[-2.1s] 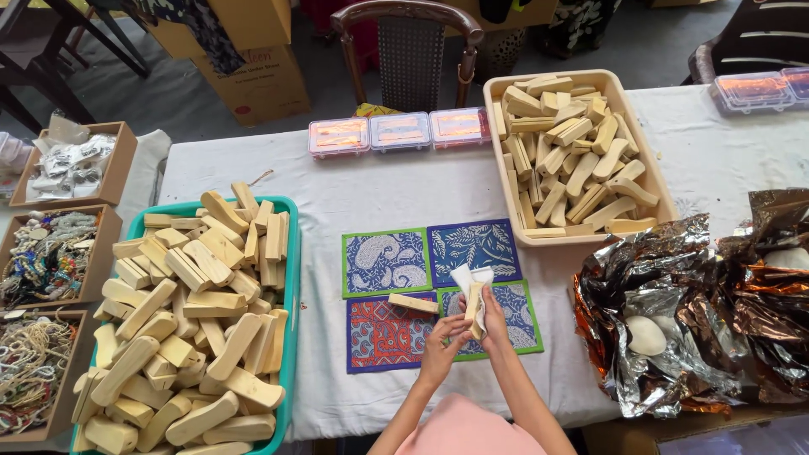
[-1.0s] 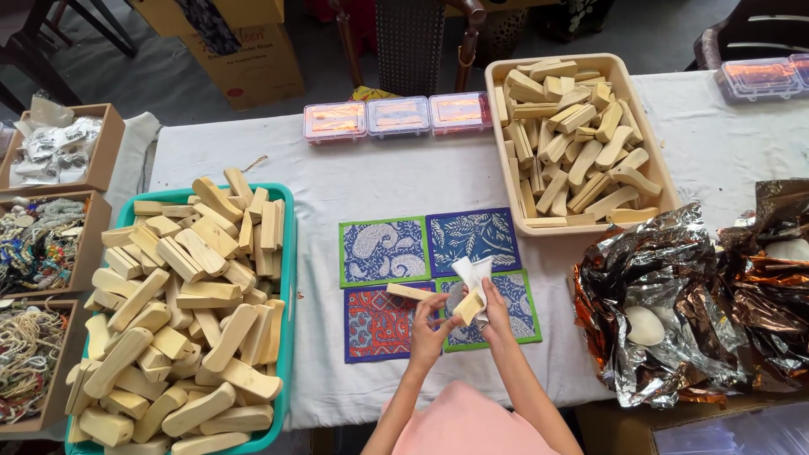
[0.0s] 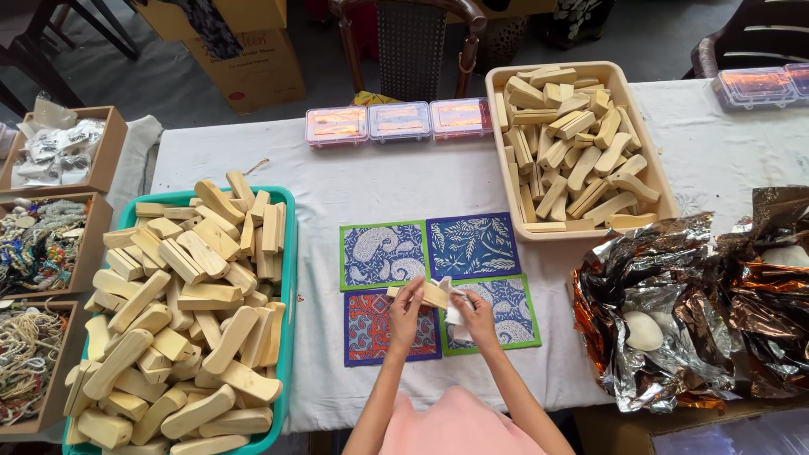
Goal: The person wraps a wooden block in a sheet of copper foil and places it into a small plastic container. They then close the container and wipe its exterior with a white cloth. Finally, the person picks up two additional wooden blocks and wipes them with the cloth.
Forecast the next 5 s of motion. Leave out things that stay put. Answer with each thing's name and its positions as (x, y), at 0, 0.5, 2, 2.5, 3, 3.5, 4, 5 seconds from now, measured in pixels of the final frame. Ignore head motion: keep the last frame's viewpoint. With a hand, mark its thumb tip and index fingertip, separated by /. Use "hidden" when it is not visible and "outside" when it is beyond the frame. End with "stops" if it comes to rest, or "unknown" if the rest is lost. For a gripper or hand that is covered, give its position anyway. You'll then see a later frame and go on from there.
pale wooden block: (434, 294) (460, 304) (433, 290) (467, 312) (444, 275) stops
pale wooden block: (396, 293) (396, 293) (396, 293) (396, 293) (396, 293) (412, 305) (454, 304) (467, 295)
white cloth: (456, 313) (460, 281) (455, 318) (472, 282) (457, 307) (464, 301) (469, 284) (474, 273)
left hand: (420, 291)/(418, 276) (465, 330)/(433, 289) (448, 320)/(400, 281) (464, 334)/(450, 299) (432, 313)/(389, 284) (407, 309)/(406, 292) (456, 314)/(450, 300) (464, 325)/(462, 310)
right hand: (455, 296)/(452, 294) (474, 288)/(459, 286) (453, 296)/(443, 294) (486, 287)/(469, 287) (456, 292)/(458, 276) (470, 296)/(468, 282) (475, 279)/(476, 261) (483, 278)/(472, 271)

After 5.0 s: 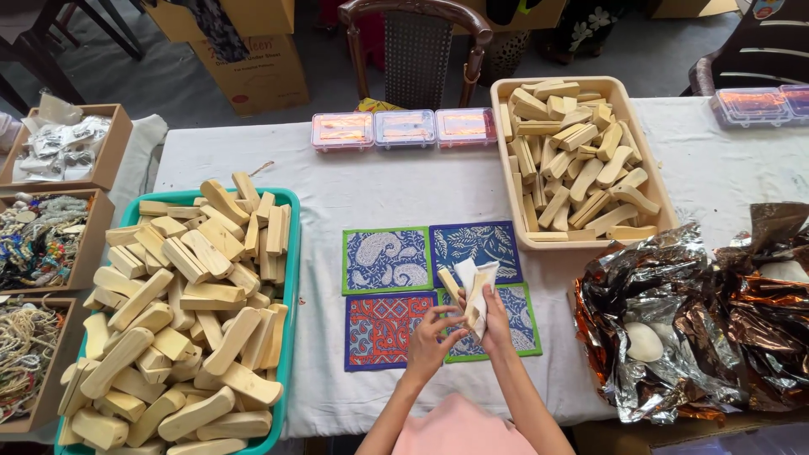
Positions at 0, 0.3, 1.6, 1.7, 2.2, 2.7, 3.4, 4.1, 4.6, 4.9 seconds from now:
pale wooden block: (475, 301) (444, 326) (485, 317) (476, 308) (441, 302) (450, 312) (446, 295) (478, 326) (436, 294) (445, 307)
white cloth: (477, 281) (443, 303) (494, 290) (477, 283) (469, 329) (472, 314) (444, 313) (489, 288) (448, 315) (472, 322)
left hand: (467, 332)/(465, 317) (446, 308)/(431, 290) (481, 342)/(479, 311) (478, 338)/(464, 298) (441, 319)/(422, 279) (446, 324)/(438, 307) (454, 330)/(402, 295) (472, 353)/(468, 329) (456, 327)/(399, 293) (438, 305)/(433, 287)
right hand: (486, 286)/(474, 279) (457, 298)/(451, 289) (497, 293)/(488, 291) (488, 292)/(477, 290) (466, 304)/(456, 304) (481, 296)/(470, 296) (459, 303)/(445, 299) (499, 294)/(484, 291) (453, 305)/(442, 301) (470, 300)/(459, 300)

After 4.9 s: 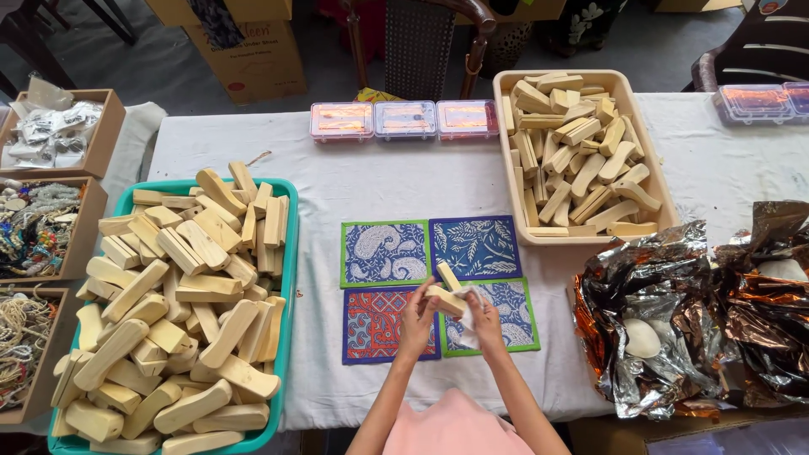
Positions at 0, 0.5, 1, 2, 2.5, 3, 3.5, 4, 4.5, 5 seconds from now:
pale wooden block: (445, 301) (468, 305) (443, 285) (456, 299) (469, 303) (445, 293) (481, 325) (451, 289) (429, 299) (423, 309)
white cloth: (471, 316) (465, 286) (450, 317) (475, 299) (464, 281) (464, 310) (478, 290) (447, 311) (449, 299) (488, 298)
left hand: (438, 299)/(433, 281) (467, 333)/(429, 292) (440, 308)/(432, 288) (443, 306)/(439, 291) (478, 335)/(443, 288) (449, 300)/(431, 269) (485, 359)/(487, 329) (453, 324)/(425, 279) (430, 306)/(415, 291) (419, 307)/(410, 294)
right hand: (470, 294)/(459, 295) (485, 291)/(465, 288) (451, 304)/(449, 288) (481, 288)/(476, 289) (483, 294)/(467, 290) (469, 295)/(459, 296) (491, 293)/(471, 294) (456, 301)/(445, 300) (450, 308)/(447, 308) (486, 301)/(495, 291)

